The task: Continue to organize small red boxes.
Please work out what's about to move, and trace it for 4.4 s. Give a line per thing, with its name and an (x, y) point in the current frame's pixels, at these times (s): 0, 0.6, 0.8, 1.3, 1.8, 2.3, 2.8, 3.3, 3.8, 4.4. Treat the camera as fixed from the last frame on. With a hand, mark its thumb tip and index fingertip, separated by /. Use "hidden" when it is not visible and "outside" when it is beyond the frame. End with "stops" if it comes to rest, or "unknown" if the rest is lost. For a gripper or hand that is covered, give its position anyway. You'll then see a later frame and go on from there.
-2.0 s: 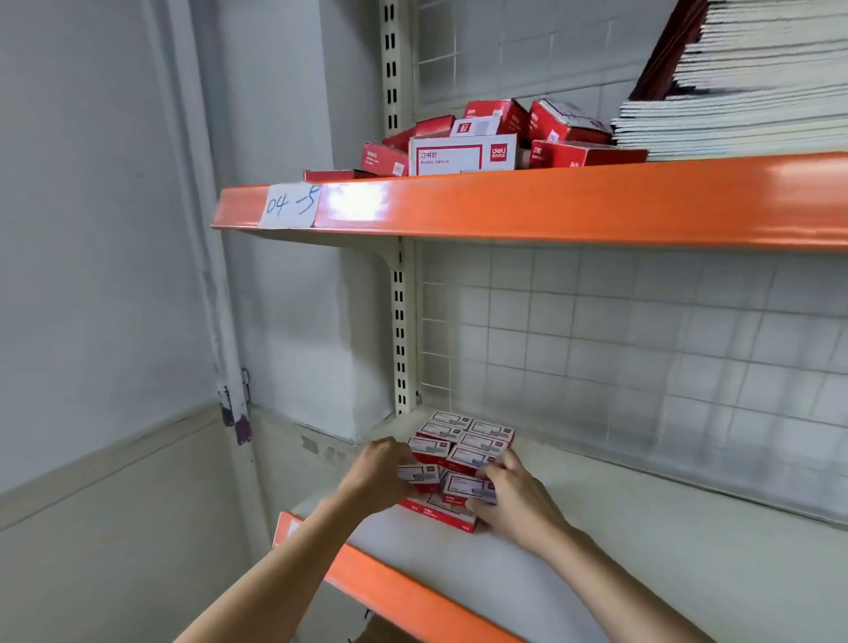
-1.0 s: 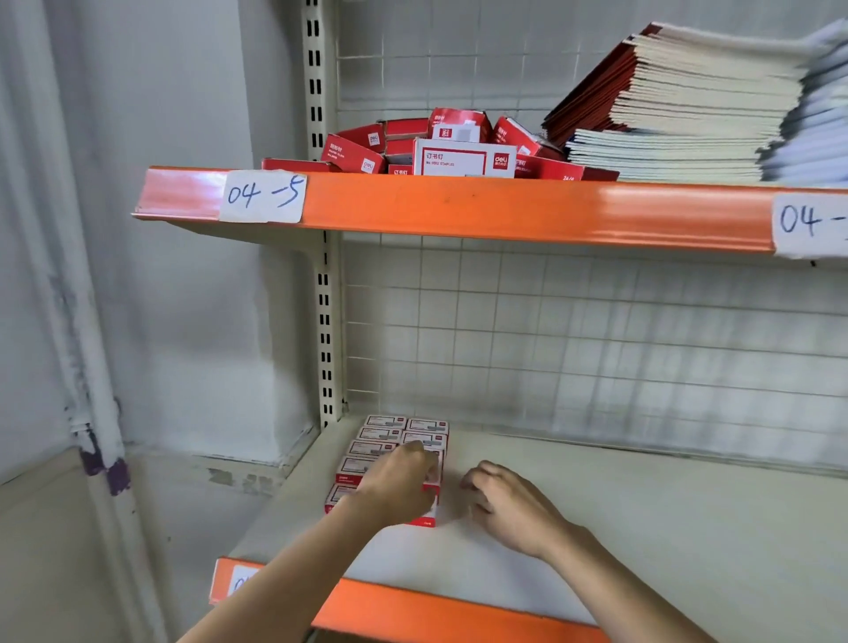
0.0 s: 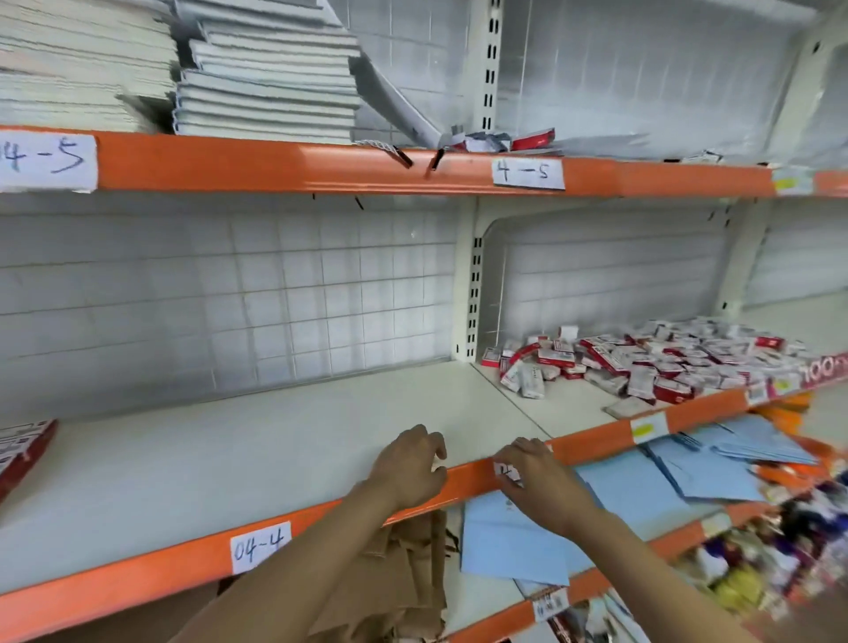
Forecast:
small red and white staple box: (525, 353) (525, 353) (525, 353) (523, 351) (505, 350) (470, 381) (391, 425) (234, 492) (239, 495) (129, 463)
small red and white staple box: (556, 357) (556, 357) (556, 357) (547, 358) (544, 356) (504, 375) (426, 410) (325, 470) (266, 459) (193, 428)
left hand: (444, 460)/(443, 446) (544, 385)/(540, 380) (529, 354)/(522, 344) (525, 355)/(511, 359) (503, 362)/(494, 344) (455, 382)/(458, 381) (389, 449)/(394, 429) (251, 497)/(197, 495) (191, 512)/(244, 466) (121, 478)/(114, 454)
right hand: (495, 461)/(489, 443) (591, 403)/(585, 390) (579, 375)/(574, 363) (551, 361)/(547, 344) (553, 354)/(541, 344) (503, 371)/(493, 368) (435, 430)/(412, 410) (322, 481)/(312, 459) (260, 471)/(257, 454) (189, 440)/(180, 418)

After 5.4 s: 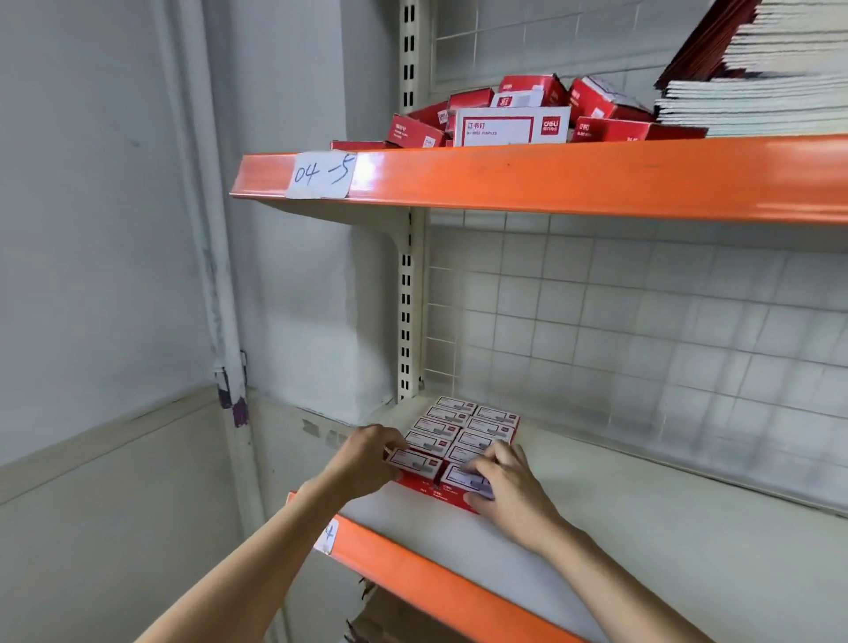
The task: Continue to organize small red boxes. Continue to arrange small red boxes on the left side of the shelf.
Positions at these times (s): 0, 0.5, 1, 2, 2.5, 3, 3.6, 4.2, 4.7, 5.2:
left hand: (396, 470)/(404, 443) (432, 456)/(441, 442) (641, 535)/(642, 531) outside outside outside outside outside outside outside
right hand: (457, 482)/(454, 452) (477, 470)/(471, 452) (719, 578)/(682, 538) unknown

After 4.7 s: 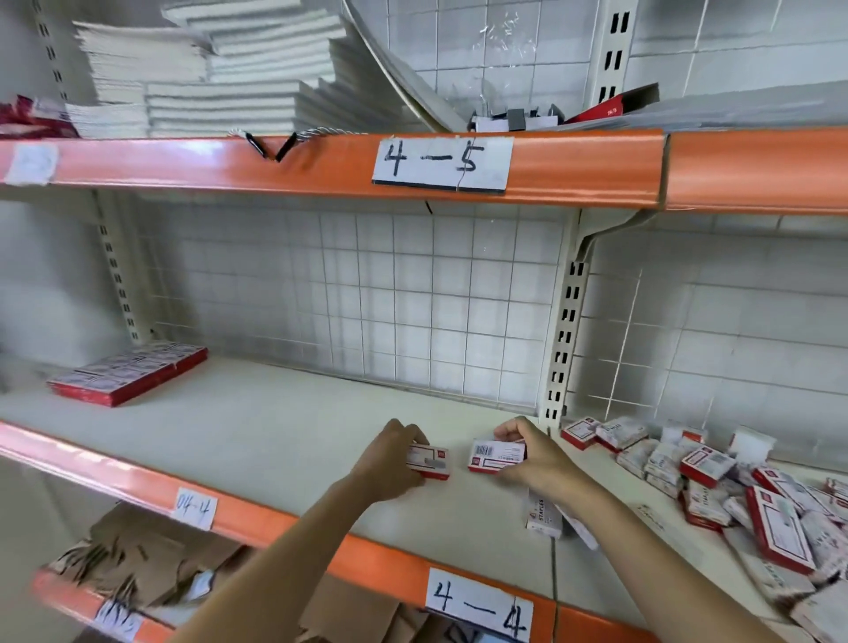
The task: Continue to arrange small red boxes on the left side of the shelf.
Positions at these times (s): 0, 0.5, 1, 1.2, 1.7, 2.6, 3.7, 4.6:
small red and white staple box: (427, 460) (299, 446) (183, 443) (176, 434) (159, 394) (108, 359) (169, 343) (156, 342)
small red and white staple box: (497, 456) (361, 452) (253, 442) (247, 432) (214, 401) (166, 363) (195, 346) (188, 346)
left hand: (421, 474)/(421, 443) (295, 463)/(300, 431) (179, 461)/(189, 429) (169, 448)/(178, 419) (155, 408)/(162, 380) (101, 368)/(110, 350) (158, 348)/(174, 335) (213, 403)/(223, 404)
right hand: (493, 476)/(490, 441) (366, 431)/(357, 450) (225, 458)/(253, 435) (217, 431)/(236, 421) (193, 408)/(209, 372) (148, 367)/(169, 351) (191, 346)/(209, 334) (239, 413)/(248, 401)

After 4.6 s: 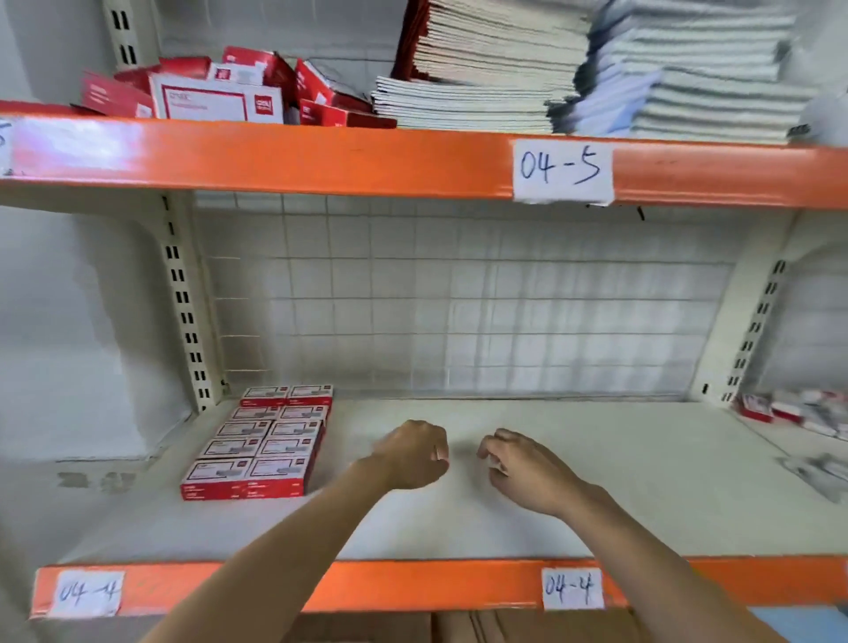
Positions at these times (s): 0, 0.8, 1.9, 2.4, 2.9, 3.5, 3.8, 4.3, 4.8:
small red and white staple box: (754, 406) (754, 406) (752, 403) (748, 430) (746, 436) (606, 495) (543, 500) (464, 508) (376, 471)
small red and white staple box: hidden hidden outside outside (823, 426) (697, 491) (643, 501) (551, 496) (444, 455)
left hand: (451, 457)/(452, 456) (827, 529)/(817, 518) (769, 408)/(751, 393) (763, 435)/(738, 417) (765, 450)/(746, 420) (638, 501)/(592, 474) (562, 511)/(520, 488) (477, 521)/(445, 494) (383, 478)/(356, 460)
right hand: (498, 461)/(482, 445) outside outside outside/(832, 396) (828, 444)/(823, 417) (714, 507)/(678, 476) (652, 519)/(622, 482) (558, 510)/(527, 477) (437, 475)/(442, 446)

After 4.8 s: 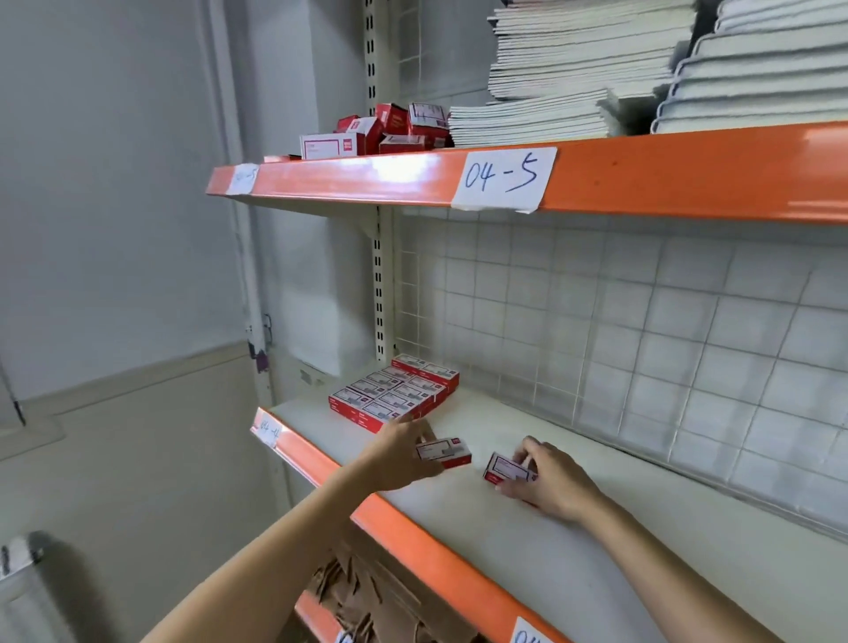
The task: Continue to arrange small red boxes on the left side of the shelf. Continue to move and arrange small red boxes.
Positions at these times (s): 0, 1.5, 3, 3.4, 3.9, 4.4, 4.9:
small red and white staple box: (444, 453) (394, 369) hidden hidden hidden hidden hidden
small red and white staple box: (509, 472) (426, 382) hidden hidden hidden hidden hidden
left hand: (439, 458)/(428, 434) (392, 375)/(398, 356) outside outside outside unknown
right hand: (492, 486)/(512, 463) (421, 380)/(429, 369) outside unknown

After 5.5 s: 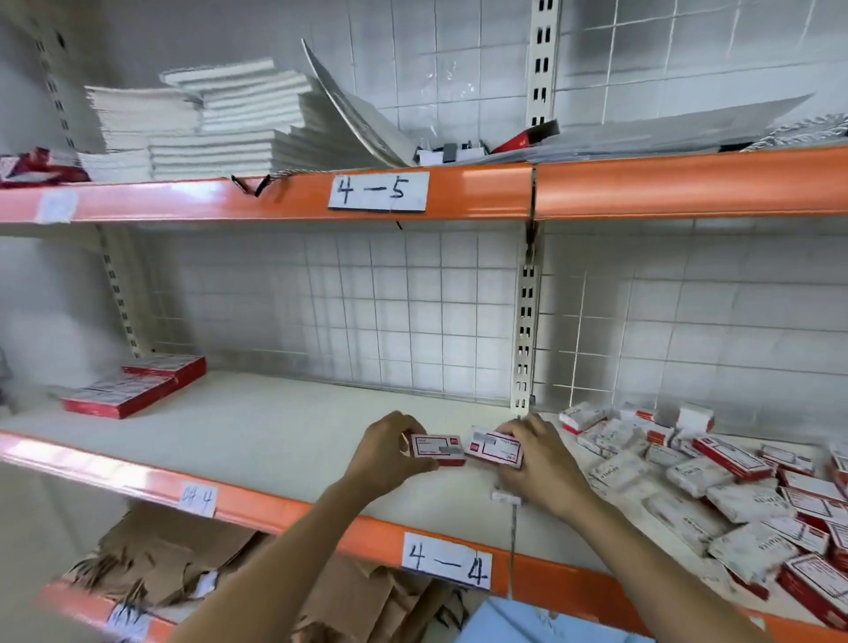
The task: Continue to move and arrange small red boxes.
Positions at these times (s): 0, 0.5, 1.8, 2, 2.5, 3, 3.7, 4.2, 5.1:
small red and white staple box: (436, 449) (263, 462) (120, 393) (109, 378) (117, 370) (116, 368) (97, 365) hidden hidden
small red and white staple box: (494, 447) (322, 476) (169, 390) (155, 377) (151, 372) (136, 370) (132, 370) hidden hidden
left hand: (435, 461)/(423, 439) (266, 469)/(254, 451) (127, 404)/(122, 396) (113, 388)/(111, 374) (123, 379)/(124, 363) (125, 379)/(133, 361) (202, 402)/(211, 401) (352, 479)/(361, 478) (585, 471)/(593, 470)
right hand: (492, 460)/(493, 424) (325, 455)/(327, 446) (165, 403)/(181, 388) (152, 389)/(167, 372) (156, 380)/(173, 366) (152, 377)/(160, 362) (226, 412)/(229, 403) (392, 507)/(406, 497) (648, 516)/(656, 496)

